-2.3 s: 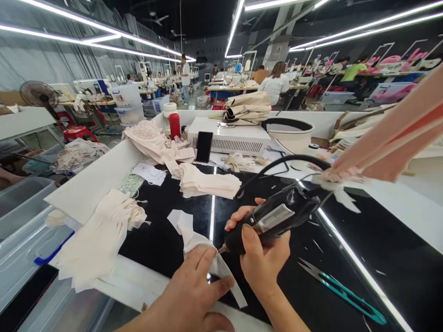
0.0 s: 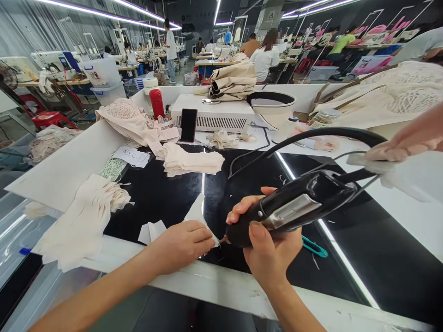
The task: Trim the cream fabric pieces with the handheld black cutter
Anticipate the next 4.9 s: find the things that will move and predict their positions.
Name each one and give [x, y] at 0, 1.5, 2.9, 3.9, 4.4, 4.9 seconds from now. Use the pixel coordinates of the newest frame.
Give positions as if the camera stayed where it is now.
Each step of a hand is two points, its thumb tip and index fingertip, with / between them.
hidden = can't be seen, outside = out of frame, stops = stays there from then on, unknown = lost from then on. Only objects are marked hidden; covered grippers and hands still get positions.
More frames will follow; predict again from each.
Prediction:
black handheld cutter: [291, 208] [291, 207] [261, 188] [259, 187] [251, 184] [248, 188]
cream fabric piece: [188, 226] [188, 229] [187, 230] [198, 233] [200, 236] [191, 248]
left hand: [210, 245]/[214, 244] [203, 245]/[215, 242] [205, 252]/[217, 243] [199, 252]/[207, 236] [199, 251]/[207, 235] [192, 229]/[200, 226]
right hand: [247, 215]/[264, 193] [246, 214]/[260, 191] [228, 196]/[244, 179] [225, 196]/[240, 178] [218, 191]/[235, 176] [215, 194]/[230, 185]

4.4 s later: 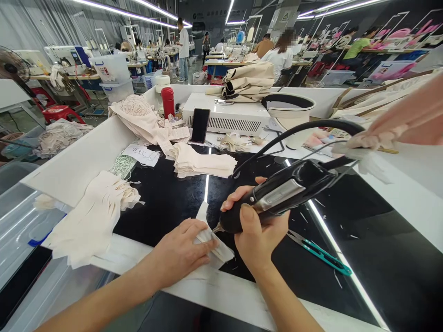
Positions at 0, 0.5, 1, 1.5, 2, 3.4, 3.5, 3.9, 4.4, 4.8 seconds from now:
black handheld cutter: [278, 195] [277, 199] [276, 199] [276, 196] [263, 189] [324, 184] stops
teal thread snips: [319, 253] [319, 253] [319, 253] [319, 253] [319, 253] [319, 253] [319, 253] [331, 252] [375, 289] [280, 272]
cream fabric piece: [210, 242] [201, 253] [199, 256] [204, 253] [204, 251] [199, 259] [197, 258] [189, 257] [192, 266] [193, 276]
left hand: [208, 257]/[217, 241] [202, 233]/[210, 231] [197, 235]/[207, 232] [197, 238]/[205, 233] [198, 239]/[206, 233] [218, 237]/[215, 237] [216, 234]/[212, 238] [208, 230]/[201, 232] [224, 249]/[217, 255] [232, 256]/[229, 258]
right hand: [238, 198]/[258, 184] [236, 201]/[252, 192] [236, 204]/[253, 194] [235, 198]/[255, 186] [226, 193]/[242, 185] [274, 225]/[277, 200] [294, 235]/[294, 209] [303, 243]/[298, 235] [332, 268]/[334, 286] [276, 267]/[252, 252]

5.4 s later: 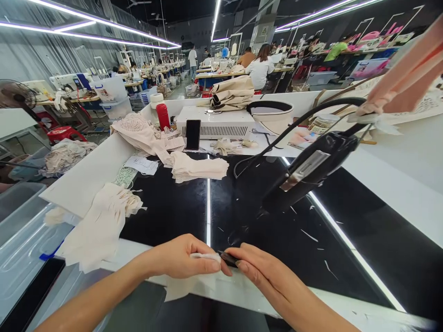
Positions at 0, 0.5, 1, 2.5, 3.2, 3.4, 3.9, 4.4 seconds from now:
teal thread snips: [230, 260] [229, 263] [227, 265] [240, 256] [267, 236] stops
cream fabric piece: [187, 277] [186, 280] [185, 281] [189, 283] [201, 265] [198, 265] [191, 269] [181, 265]
left hand: [223, 268]/[233, 277] [220, 272]/[231, 284] [220, 273]/[230, 287] [230, 273]/[234, 280] [222, 235]/[222, 249] [213, 226]/[211, 243] [197, 233]/[187, 244] [194, 236]/[183, 249]
right hand: [236, 258]/[226, 267] [232, 264]/[224, 276] [227, 260]/[225, 280] [245, 257]/[231, 250] [219, 256]/[214, 233] [207, 246]/[205, 258] [228, 281]/[216, 277] [191, 272]/[194, 270]

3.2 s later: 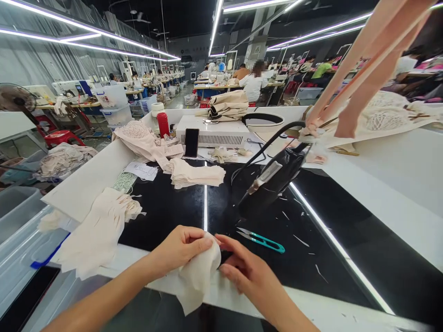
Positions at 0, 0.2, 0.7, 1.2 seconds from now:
cream fabric piece: [199, 270] [196, 270] [188, 275] [179, 270]
left hand: [220, 239]/[219, 255] [211, 231]/[208, 248] [195, 238]/[185, 250] [193, 241]/[181, 255]
right hand: [216, 261]/[212, 239] [205, 251]/[202, 264] [225, 287]/[213, 284] [189, 278]/[192, 276]

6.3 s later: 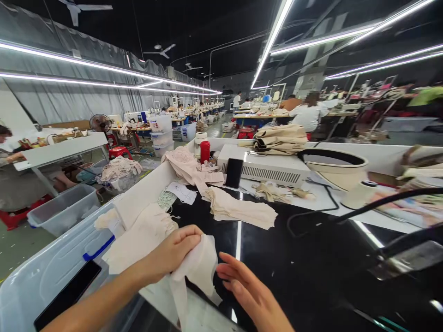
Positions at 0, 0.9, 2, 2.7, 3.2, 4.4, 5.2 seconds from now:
black handheld cutter: [405, 258] [405, 258] [405, 258] [405, 258] [405, 265] [319, 240] [319, 241]
cream fabric piece: [196, 269] [210, 302] [229, 295] [229, 298] [244, 319] [244, 323] [240, 323]
left hand: [206, 235]/[201, 248] [223, 264]/[215, 272] [241, 306]/[248, 310] [241, 310]/[251, 312] [255, 311]/[263, 321] [262, 310]/[268, 307] [253, 312]/[261, 300]
right hand: [232, 277]/[218, 262] [207, 308]/[214, 331] outside outside [361, 281]/[381, 244] [288, 240]/[310, 224] [287, 241]/[308, 228]

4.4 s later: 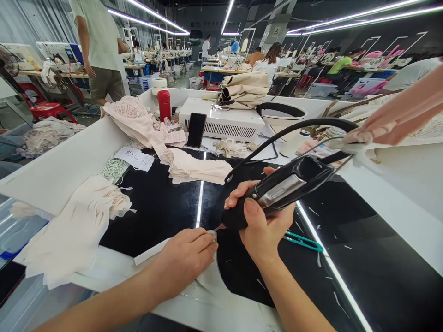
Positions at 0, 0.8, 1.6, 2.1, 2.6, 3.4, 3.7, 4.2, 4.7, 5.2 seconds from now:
black handheld cutter: [277, 192] [278, 193] [281, 195] [279, 195] [274, 195] [272, 196] [267, 195] [353, 243] hidden hidden
cream fabric piece: [197, 263] [195, 262] [194, 262] [194, 263] [194, 263] [193, 264] [194, 264] [175, 242] [169, 243] [169, 241]
left hand: [212, 250]/[217, 244] [205, 251]/[212, 240] [208, 250]/[212, 239] [208, 251]/[212, 239] [207, 252]/[212, 240] [205, 250]/[212, 242] [204, 251]/[212, 241] [184, 244]/[194, 236] [208, 283]/[212, 273] [208, 280]/[211, 265]
right hand: [242, 194]/[264, 174] [241, 195]/[262, 177] [242, 194]/[263, 175] [239, 194]/[261, 180] [234, 194]/[260, 179] [228, 196]/[254, 184] [225, 194]/[250, 190] [266, 227]/[298, 201] [267, 255]/[295, 214] [265, 252]/[292, 213]

